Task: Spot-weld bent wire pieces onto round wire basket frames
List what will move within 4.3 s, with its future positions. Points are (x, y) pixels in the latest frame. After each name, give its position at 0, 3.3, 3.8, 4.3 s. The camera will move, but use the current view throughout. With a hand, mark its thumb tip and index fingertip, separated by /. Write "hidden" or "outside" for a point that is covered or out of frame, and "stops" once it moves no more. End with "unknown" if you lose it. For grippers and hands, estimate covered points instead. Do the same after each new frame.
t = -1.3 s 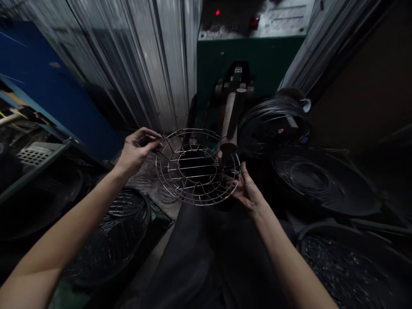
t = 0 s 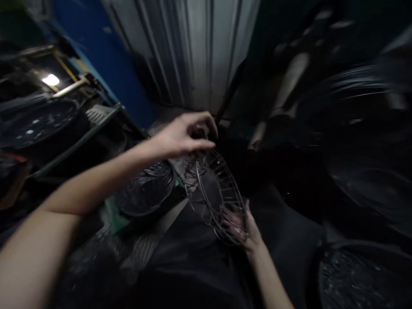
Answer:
round wire basket with barred base: (216, 196) (139, 239) (139, 239) hidden
round wire basket frame with open centre: hidden (197, 155) (214, 184) (233, 219)
left hand: (217, 146)/(215, 137) (187, 136)/(189, 130) (190, 155)/(190, 150) (220, 193)/(223, 183)

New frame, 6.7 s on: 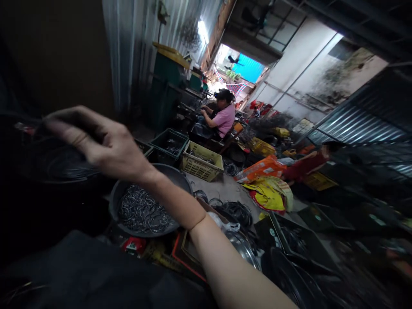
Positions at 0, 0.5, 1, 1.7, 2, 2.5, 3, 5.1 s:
right hand: (51, 142)/(30, 128) (27, 292)/(26, 283) (65, 286)/(63, 285) (72, 292)/(81, 282) (74, 296)/(80, 283) (74, 302)/(83, 287) (39, 307)/(47, 300) outside/(38, 299)

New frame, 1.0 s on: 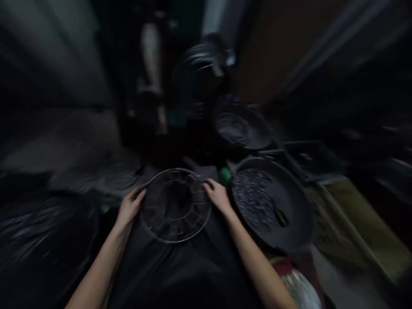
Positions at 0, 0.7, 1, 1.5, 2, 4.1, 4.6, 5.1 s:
round wire basket frame with open centre: (175, 206) (178, 215) (178, 216) (177, 217) (178, 206) (191, 193) (177, 196) (163, 198)
large wire ring: (175, 205) (178, 215) (178, 215) (177, 216) (178, 205) (191, 193) (177, 195) (163, 197)
right hand: (204, 186)/(201, 184) (209, 193)/(209, 192) (208, 196)/(208, 192) (206, 198)/(206, 194) (203, 185)/(200, 184) (194, 186)/(195, 180) unknown

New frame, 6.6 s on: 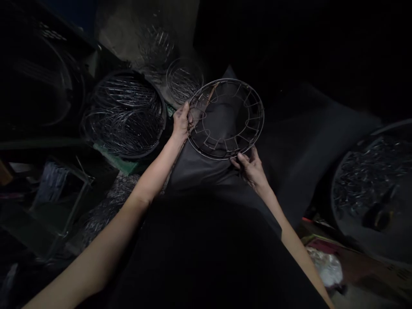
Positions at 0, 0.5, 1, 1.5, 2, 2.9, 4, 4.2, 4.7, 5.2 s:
round wire basket frame with open centre: (225, 119) (229, 118) (243, 135) (251, 144) (262, 155) (268, 164) (236, 137) (237, 133) (239, 147) (218, 118)
large wire ring: (225, 118) (229, 117) (245, 131) (254, 138) (265, 149) (271, 158) (239, 131) (240, 128) (240, 141) (218, 118)
left hand: (186, 100)/(188, 112) (188, 92)/(185, 107) (204, 95)/(198, 112) (215, 95)/(206, 112) (220, 113)/(222, 114) (273, 104)/(278, 104) (200, 84)/(202, 88) (198, 80)/(200, 83) (254, 85)/(249, 96) (201, 52)/(194, 67)
right hand: (237, 154)/(246, 140) (273, 136)/(267, 130) (304, 150)/(309, 134) (322, 147)/(306, 138) (346, 152)/(336, 128) (339, 156)/(311, 148) (305, 123)/(294, 106) (310, 118)/(294, 104) (306, 137)/(293, 118) (283, 122)/(265, 111)

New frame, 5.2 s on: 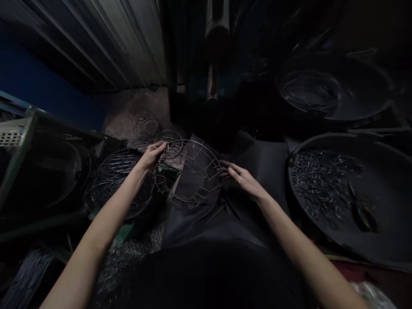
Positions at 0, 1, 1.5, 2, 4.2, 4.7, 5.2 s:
round wire basket frame with open centre: (189, 172) (243, 177) (241, 177) (227, 156) (213, 183) (215, 181) (221, 179)
large wire ring: (189, 172) (242, 179) (241, 177) (227, 151) (213, 183) (215, 181) (221, 178)
round wire grate with parallel bars: hidden hidden hidden hidden (126, 154) (189, 153) (223, 177)
left hand: (169, 144)/(168, 148) (210, 166)/(211, 160) (207, 168)/(207, 163) (188, 147)/(189, 149) (100, 148)/(100, 147) (184, 130)/(185, 128) (207, 152)/(209, 142)
right hand: (225, 167)/(218, 160) (274, 157)/(276, 159) unknown

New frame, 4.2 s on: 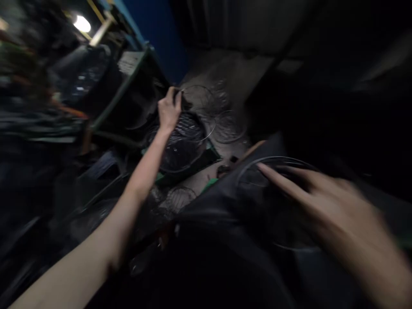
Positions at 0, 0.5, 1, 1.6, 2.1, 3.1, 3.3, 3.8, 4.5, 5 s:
round wire basket frame with open centre: (283, 202) (301, 206) (295, 204) (289, 199) (289, 197) (331, 182) (339, 186) (312, 159) (338, 182) (333, 186)
large wire ring: (283, 202) (301, 206) (296, 202) (290, 197) (290, 196) (335, 179) (344, 183) (315, 155) (342, 180) (336, 184)
round wire grate with parallel bars: (195, 113) (296, 151) (300, 203) (290, 197) (290, 196) (334, 180) (342, 184) (313, 157) (340, 180) (335, 185)
left hand: (179, 96)/(179, 96) (327, 114)/(318, 112) (304, 161)/(314, 149) (274, 168)/(282, 155) (265, 168)/(275, 155) (309, 184)/(366, 145) (321, 175)/(407, 138) (382, 195)/outside (298, 175)/(355, 154) (300, 177)/(367, 159)
right hand: (269, 178)/(256, 161) (346, 187)/(368, 152) (395, 219)/(400, 197) (356, 212)/(353, 196) (341, 226)/(345, 214) (358, 207)/(337, 179) (399, 220)/outside (401, 244)/outside outside/(399, 293) outside

